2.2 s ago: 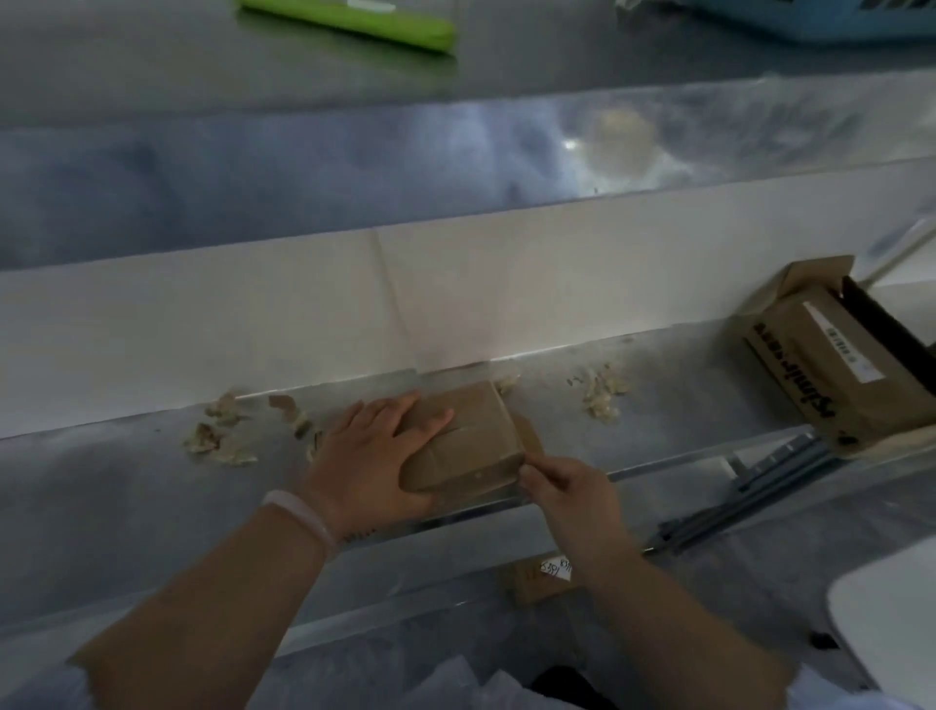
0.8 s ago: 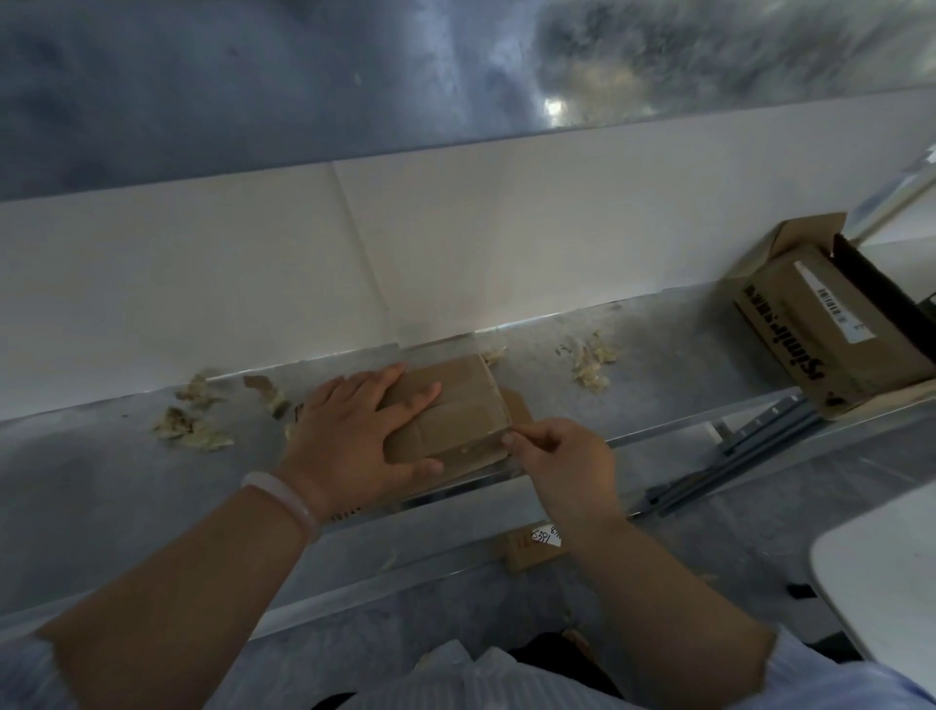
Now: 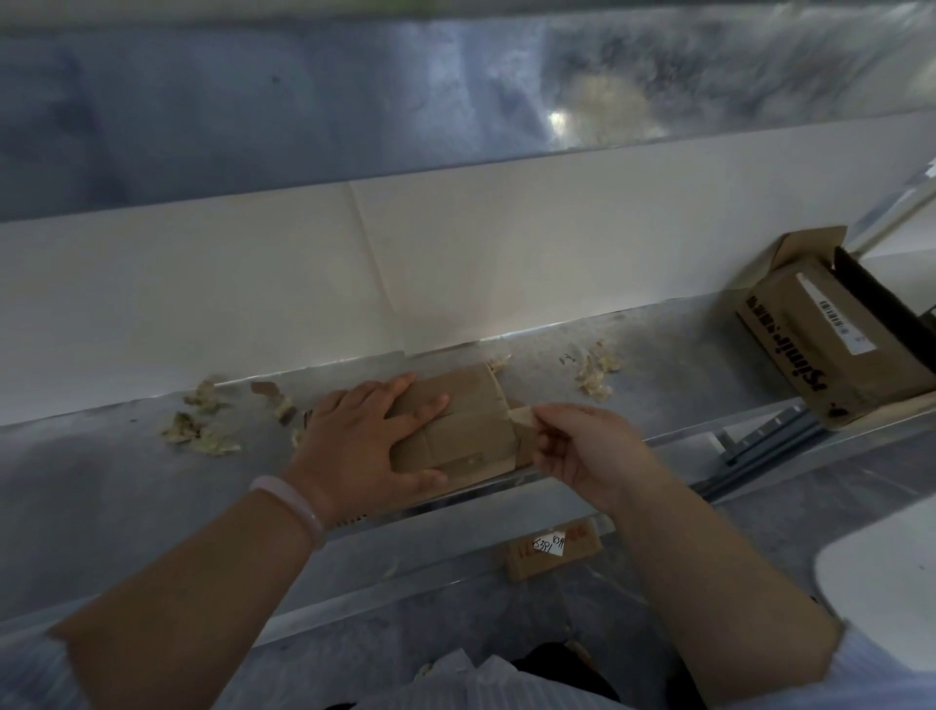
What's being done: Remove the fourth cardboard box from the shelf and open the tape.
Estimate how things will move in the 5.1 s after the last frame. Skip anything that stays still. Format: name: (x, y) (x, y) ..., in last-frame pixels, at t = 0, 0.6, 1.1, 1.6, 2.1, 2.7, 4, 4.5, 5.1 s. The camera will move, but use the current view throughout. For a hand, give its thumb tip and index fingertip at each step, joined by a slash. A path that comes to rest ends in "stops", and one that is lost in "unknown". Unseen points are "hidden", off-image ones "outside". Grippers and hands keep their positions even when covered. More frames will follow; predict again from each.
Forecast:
short strip of clear tape: (521, 417) (506, 406) (503, 361) (509, 382) (510, 392) (508, 384) (501, 357) (491, 366) (475, 343)
right hand: (531, 410)/(529, 419) (507, 406)/(514, 403) (516, 354)/(511, 355) (513, 394)/(497, 366) (515, 385)/(513, 392) (511, 379)/(510, 380) (498, 347)/(510, 342) (493, 375)/(496, 375) (469, 348)/(474, 347)

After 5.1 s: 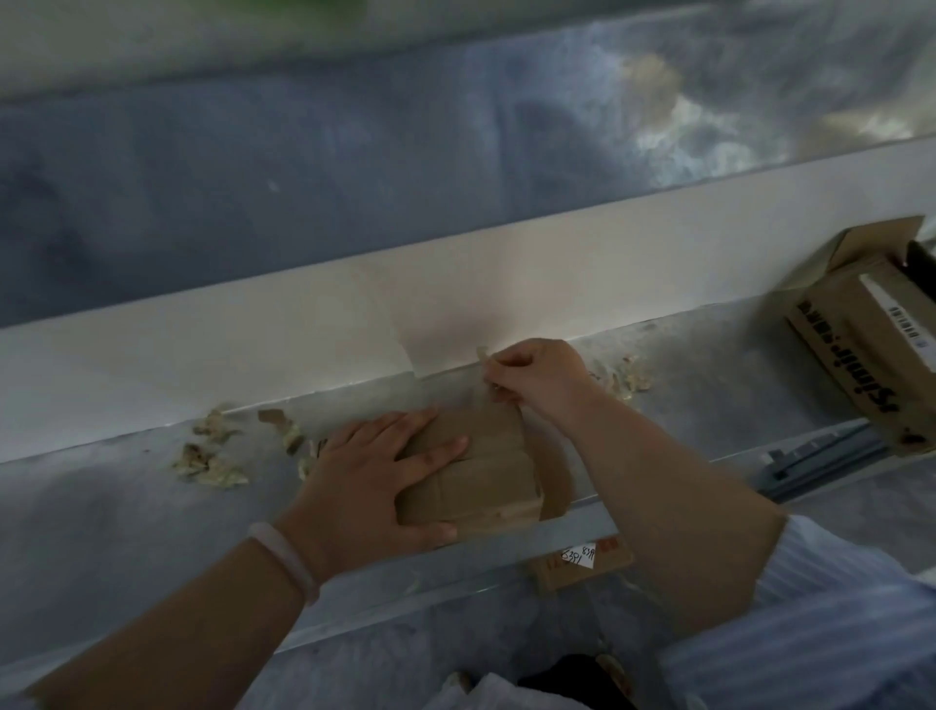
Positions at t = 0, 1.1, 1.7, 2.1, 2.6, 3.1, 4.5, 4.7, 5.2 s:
short strip of clear tape: (486, 369) (470, 397) (563, 370) (572, 355) (529, 367) stops
left hand: (459, 524)/(466, 429) (456, 535)/(419, 405) (457, 533)/(434, 406) (459, 536)/(439, 409) (459, 535)/(447, 416) stops
right hand: (480, 373)/(484, 372) (464, 400)/(465, 398) (559, 370)/(575, 357) (572, 360)/(584, 362) (528, 458)/(512, 428) (536, 444)/(531, 447) (548, 458)/(535, 454) (561, 465)/(547, 464) (541, 464)/(533, 460)

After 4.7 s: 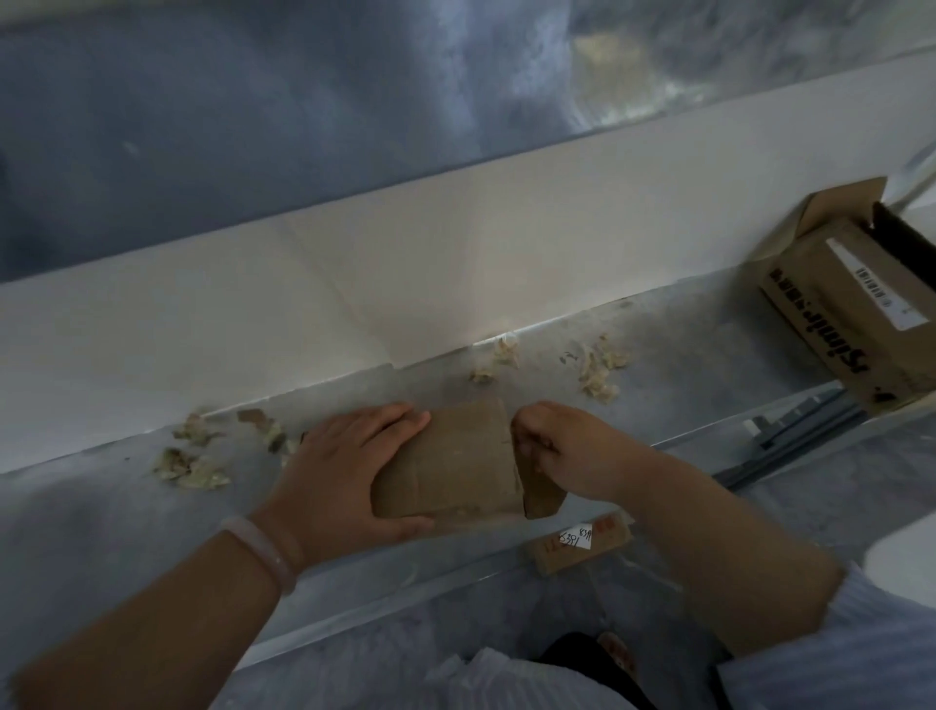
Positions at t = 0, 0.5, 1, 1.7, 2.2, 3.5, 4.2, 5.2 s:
long crumpled strip of packing tape: hidden hidden (518, 444) (526, 444) (528, 412) (407, 424) (419, 455) (345, 468)
left hand: (434, 520)/(424, 409) (433, 520)/(424, 406) (433, 513)/(423, 404) (433, 501)/(433, 408) (436, 489)/(448, 420) (385, 426)/(376, 446) (430, 454)/(408, 424) (323, 450)/(348, 435)
right hand: (540, 445)/(526, 445) (520, 445)/(512, 442) (532, 446)/(528, 454) (538, 444)/(545, 456) (532, 384)/(527, 399) (470, 485)/(467, 401) (477, 484)/(456, 415) (474, 482)/(457, 420)

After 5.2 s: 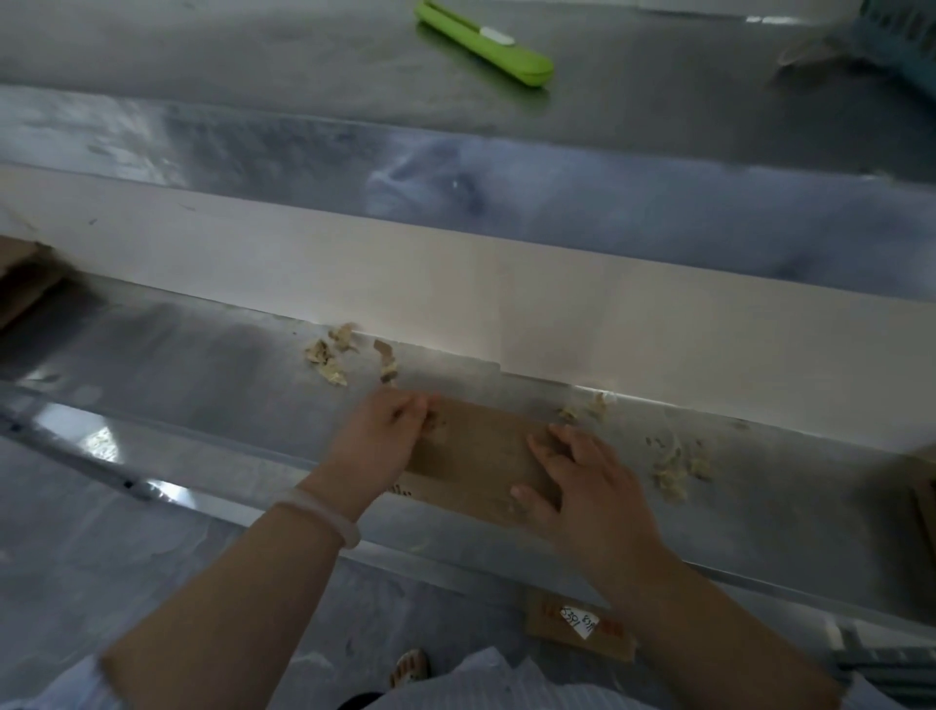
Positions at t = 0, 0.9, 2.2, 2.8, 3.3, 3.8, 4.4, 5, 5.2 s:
small brown cardboard box with white label: (480, 464) (473, 459) (466, 454) (468, 453) (466, 452) (478, 452) (476, 440) (486, 429) (486, 427)
long crumpled strip of packing tape: (430, 419) (391, 407) (401, 405) (384, 417) (375, 417) (376, 365) stops
left hand: (423, 397)/(444, 397) (369, 408)/(376, 398) (386, 405)/(396, 406) (382, 419)/(378, 417) (354, 416)/(363, 413) (358, 363)/(369, 356) (390, 400)/(400, 416) (440, 428)/(424, 355) (401, 406)/(399, 328)
right hand: (517, 484)/(528, 435) (509, 480)/(516, 420) (510, 482)/(513, 424) (511, 480)/(515, 431) (511, 480)/(518, 433) (515, 479)/(578, 442) (579, 463)/(547, 488) (520, 451)/(588, 400) (580, 457)/(595, 415)

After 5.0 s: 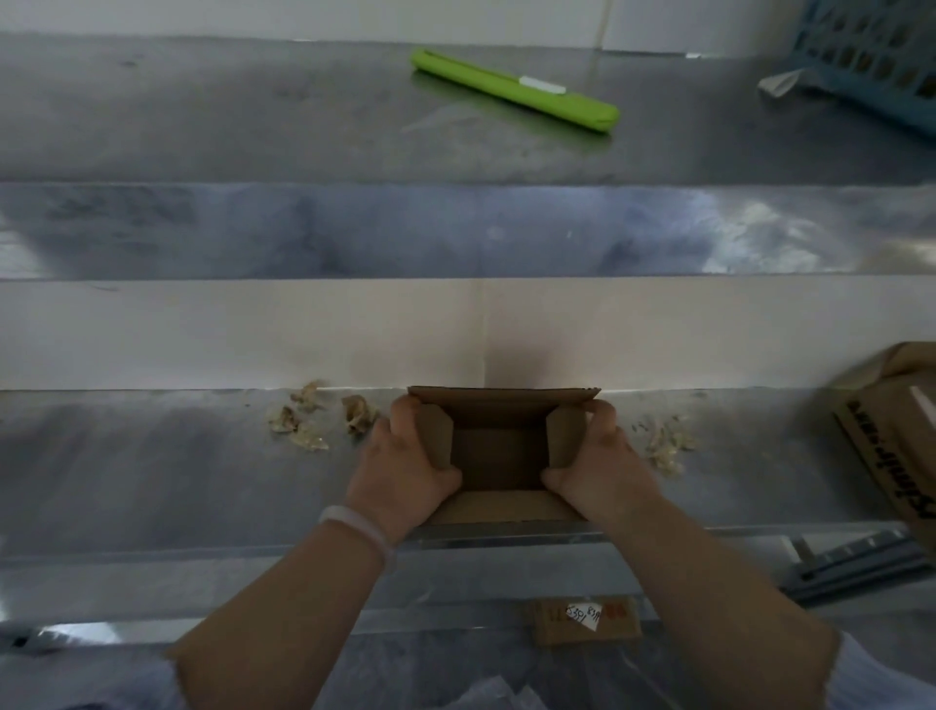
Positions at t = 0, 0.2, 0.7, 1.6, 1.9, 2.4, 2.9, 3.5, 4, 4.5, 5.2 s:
small brown cardboard box with white label: (502, 457) (506, 455) (519, 485) (504, 509) (511, 520) (450, 558) outside outside outside outside hidden
left hand: (457, 468)/(419, 398) (414, 456)/(394, 377) (404, 536)/(443, 498) (454, 533)/(442, 493) (415, 546)/(375, 528) (312, 616)/(277, 618) outside outside outside outside outside
right hand: (540, 470)/(587, 405) (600, 461)/(599, 417) (610, 479)/(602, 475) (576, 526)/(581, 489) (604, 545)/(636, 523) (566, 537)/(582, 539) (77, 606)/(138, 576) outside outside outside outside

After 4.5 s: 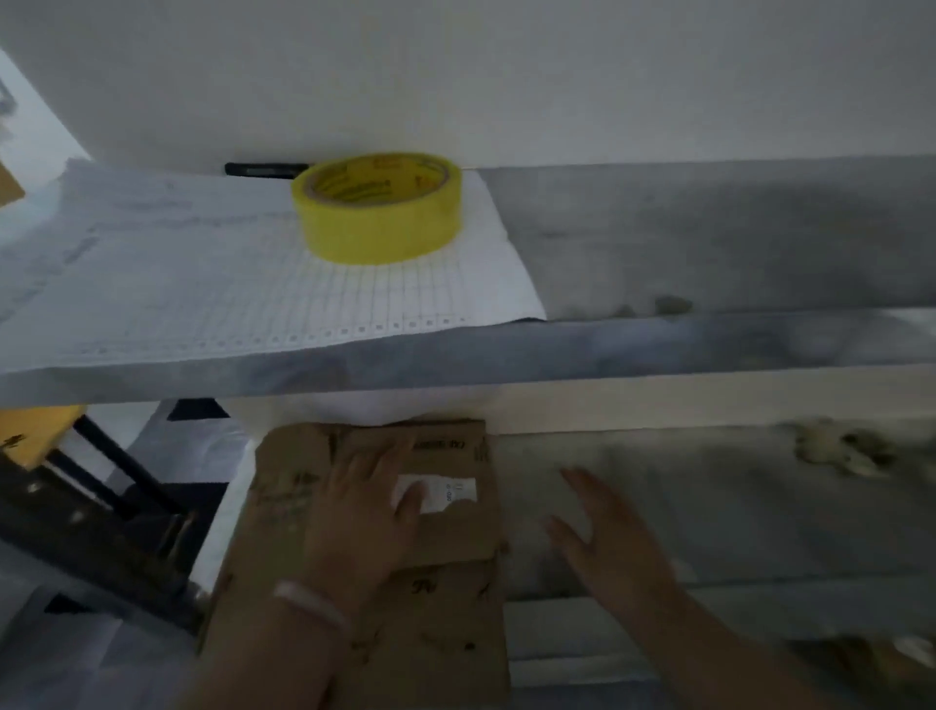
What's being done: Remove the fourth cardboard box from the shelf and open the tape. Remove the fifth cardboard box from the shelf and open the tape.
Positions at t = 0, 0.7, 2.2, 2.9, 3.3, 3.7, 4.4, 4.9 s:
left hand: (414, 476)/(401, 454) outside outside outside outside outside outside outside
right hand: (544, 513)/(559, 466) outside outside outside outside outside outside outside

